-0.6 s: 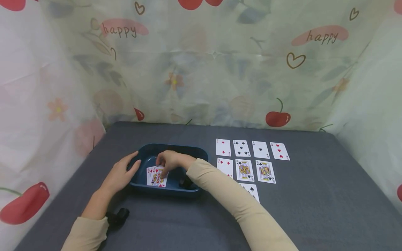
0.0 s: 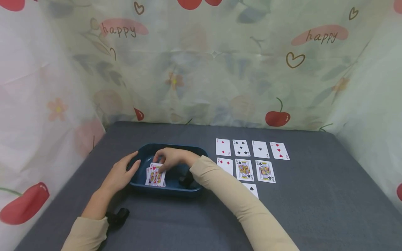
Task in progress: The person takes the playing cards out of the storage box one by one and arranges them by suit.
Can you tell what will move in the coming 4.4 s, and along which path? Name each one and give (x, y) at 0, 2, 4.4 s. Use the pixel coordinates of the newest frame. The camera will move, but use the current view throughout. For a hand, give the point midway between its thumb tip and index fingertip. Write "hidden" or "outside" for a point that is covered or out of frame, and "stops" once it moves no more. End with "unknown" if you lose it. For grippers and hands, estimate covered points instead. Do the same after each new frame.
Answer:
king of hearts card: (156, 175) (215, 149) (287, 172)
right hand: (158, 166) (217, 136) (281, 157)

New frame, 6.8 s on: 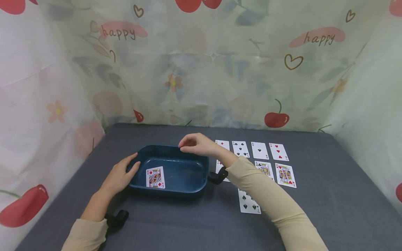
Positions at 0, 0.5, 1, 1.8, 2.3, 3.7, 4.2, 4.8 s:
queen of diamonds card: (155, 178) (155, 178) (155, 178) (155, 178) (153, 179) (155, 177) (156, 173) (170, 161)
right hand: (181, 148) (163, 155) (157, 161) (157, 169) (158, 172) (159, 171) (159, 159) (172, 148)

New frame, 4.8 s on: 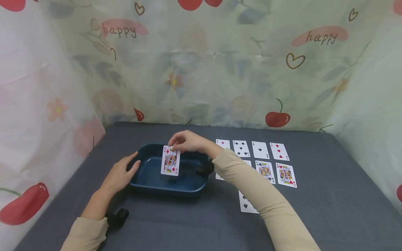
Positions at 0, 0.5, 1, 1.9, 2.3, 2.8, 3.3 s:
queen of diamonds card: (170, 160) (183, 156) (198, 153) (227, 161) (227, 177) (225, 190) (225, 195)
right hand: (172, 147) (186, 142) (202, 140) (228, 147) (227, 161) (225, 173) (225, 177)

